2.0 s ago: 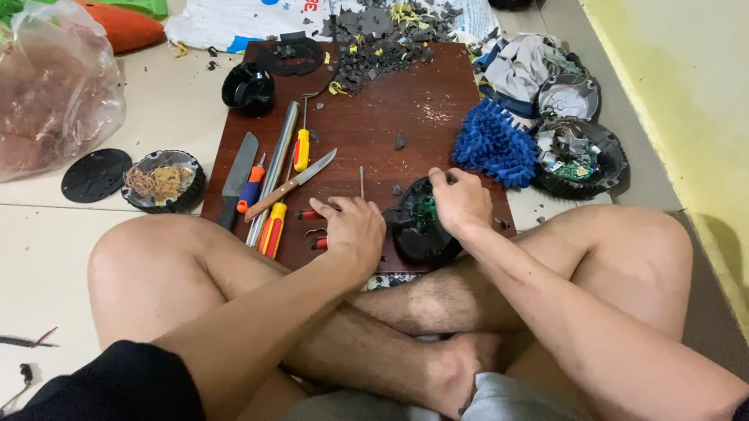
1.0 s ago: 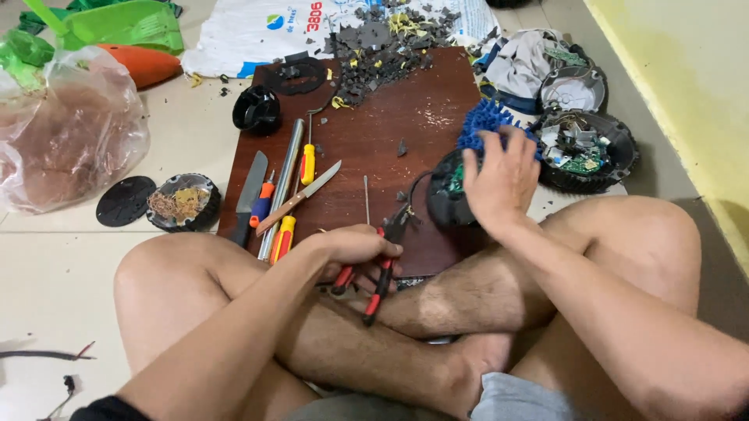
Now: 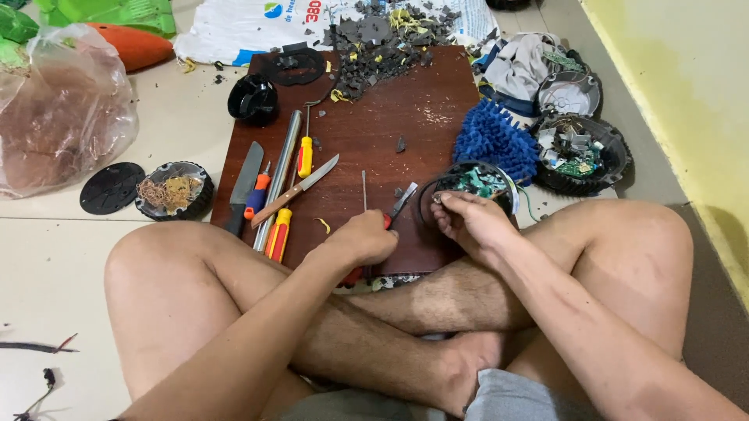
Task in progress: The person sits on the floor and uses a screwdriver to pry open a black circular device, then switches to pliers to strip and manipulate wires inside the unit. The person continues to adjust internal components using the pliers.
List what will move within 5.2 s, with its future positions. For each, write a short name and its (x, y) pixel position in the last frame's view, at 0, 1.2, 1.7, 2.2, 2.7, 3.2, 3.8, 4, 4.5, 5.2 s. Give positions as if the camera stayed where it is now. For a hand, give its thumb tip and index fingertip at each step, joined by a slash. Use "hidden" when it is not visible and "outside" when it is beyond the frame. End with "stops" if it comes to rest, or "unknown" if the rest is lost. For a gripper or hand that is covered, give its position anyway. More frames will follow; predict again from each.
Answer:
red and black pliers: (384, 225) (376, 234) (377, 233) (380, 236) (371, 237) (373, 238) (371, 238) (373, 225) (377, 212) (385, 242)
left hand: (397, 233)/(382, 231) (381, 236)/(377, 211) (383, 233)/(382, 213) (387, 237)/(383, 227) (373, 243)/(374, 227) (378, 244)/(377, 223) (371, 247)/(368, 235) (367, 245)/(364, 229) (398, 210)/(399, 222) (403, 243)/(410, 258)
right hand: (442, 196)/(436, 194) (422, 210)/(432, 208) (417, 214)/(429, 211) (419, 221)/(431, 216) (418, 221)/(422, 217) (416, 226)/(424, 221) (423, 203)/(423, 215) (421, 232)/(417, 211) (347, 273)/(380, 234) (406, 201)/(402, 200)

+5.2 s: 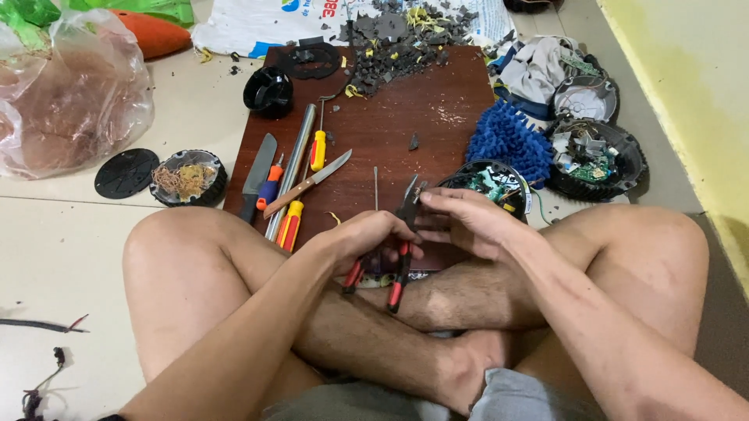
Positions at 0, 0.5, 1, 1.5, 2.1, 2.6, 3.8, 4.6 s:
red and black pliers: (397, 237) (402, 244) (402, 244) (400, 244) (402, 245) (398, 248) (412, 199) (409, 190)
black sheathed cable: (442, 185) (436, 188) (434, 188) (434, 190) (434, 189) (434, 189) (432, 201) (432, 201)
left hand: (415, 238)/(421, 254) (421, 247)/(427, 257) (423, 247)/(432, 254) (417, 253)/(425, 259) (421, 247)/(433, 257) (416, 249)/(426, 257) (415, 218)/(407, 221) (422, 214)/(404, 207)
right hand: (419, 198)/(414, 197) (416, 207)/(421, 212) (417, 209)/(423, 214) (422, 206)/(420, 209) (419, 214)/(423, 214) (421, 207)/(419, 214) (374, 250)/(376, 238) (375, 248)/(393, 240)

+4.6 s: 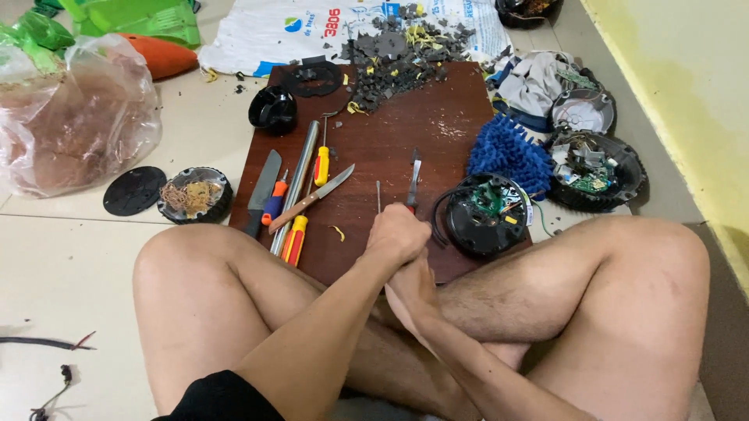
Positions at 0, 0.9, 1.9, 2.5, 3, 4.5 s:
red and black pliers: (412, 203) (406, 233) (407, 232) (395, 226) (406, 232) (406, 232)
left hand: (425, 226)/(408, 220) (408, 249)/(400, 248) (409, 247)/(398, 246) (393, 237)/(379, 237) (411, 232)/(413, 223) (405, 248)/(408, 257)
right hand: (380, 261)/(397, 253) (423, 218)/(421, 214) (436, 216)/(430, 220) (447, 212)/(437, 215) (428, 220)/(424, 226) (411, 247)/(410, 253)

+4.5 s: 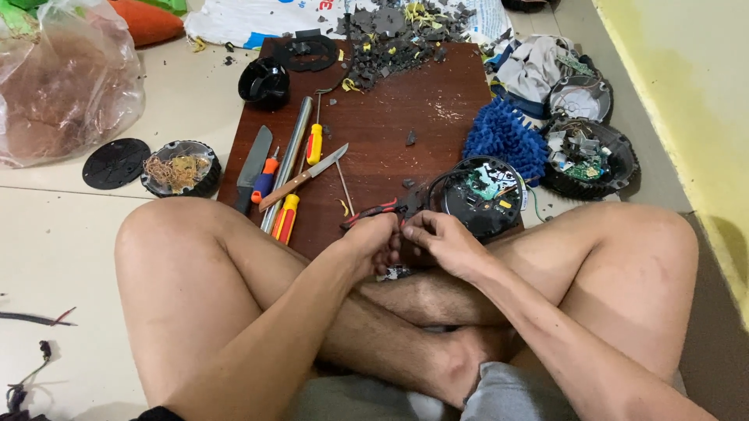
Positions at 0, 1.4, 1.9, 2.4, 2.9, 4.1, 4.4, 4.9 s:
left hand: (397, 231)/(400, 240) (401, 201)/(405, 209) (399, 203)/(407, 214) (393, 211)/(399, 217) (381, 205)/(389, 211) (245, 151)/(245, 149) (193, 134)/(187, 141) (399, 232)/(396, 217)
right hand: (404, 230)/(402, 236) (413, 208)/(408, 209) (415, 217)/(410, 220) (406, 222)/(406, 228) (415, 219)/(412, 222) (409, 219)/(405, 215) (409, 219)/(405, 214) (409, 228)/(407, 219)

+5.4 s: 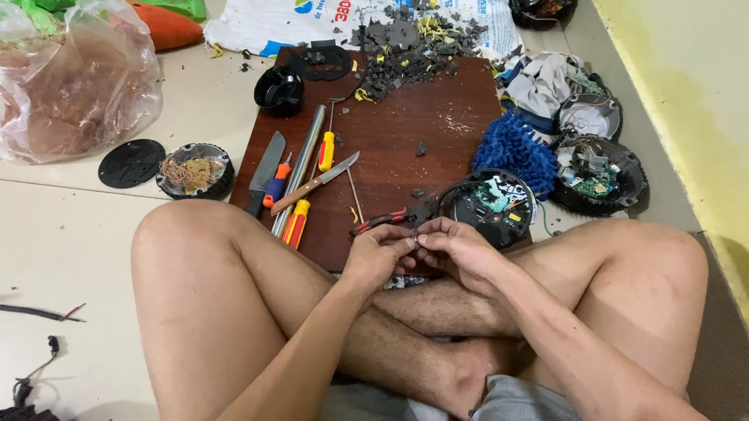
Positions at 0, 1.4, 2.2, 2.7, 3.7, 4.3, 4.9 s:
left hand: (414, 244)/(412, 234) (413, 248)/(410, 241) (411, 243)/(411, 242) (405, 248)/(409, 244) (404, 245)/(403, 249) (409, 252)/(407, 252) (413, 245)/(415, 248)
right hand: (418, 240)/(419, 231) (416, 238)/(415, 246) (421, 238)/(413, 243) (419, 240)/(419, 244) (419, 243)/(412, 249) (421, 244)/(415, 249) (420, 243)/(417, 246)

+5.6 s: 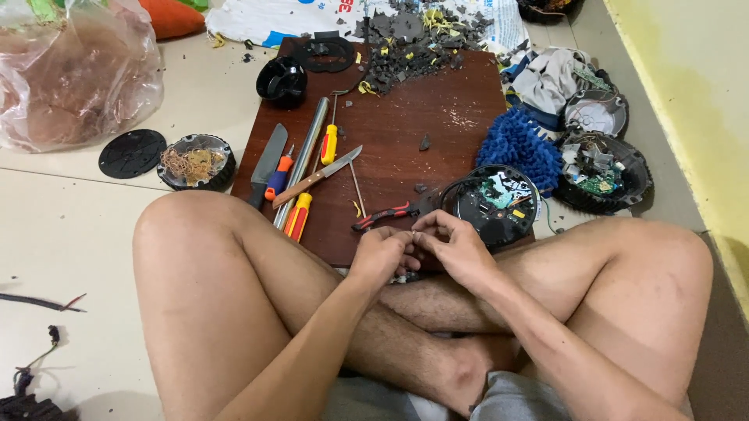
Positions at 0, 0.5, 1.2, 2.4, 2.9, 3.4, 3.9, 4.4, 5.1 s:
right hand: (416, 236)/(413, 227) (416, 247)/(417, 235) (413, 264)/(417, 250) (417, 249)/(417, 242) (414, 261)/(420, 250) (415, 258)/(420, 248) (418, 255)/(423, 249) (415, 255)/(422, 250) (427, 232)/(425, 247)

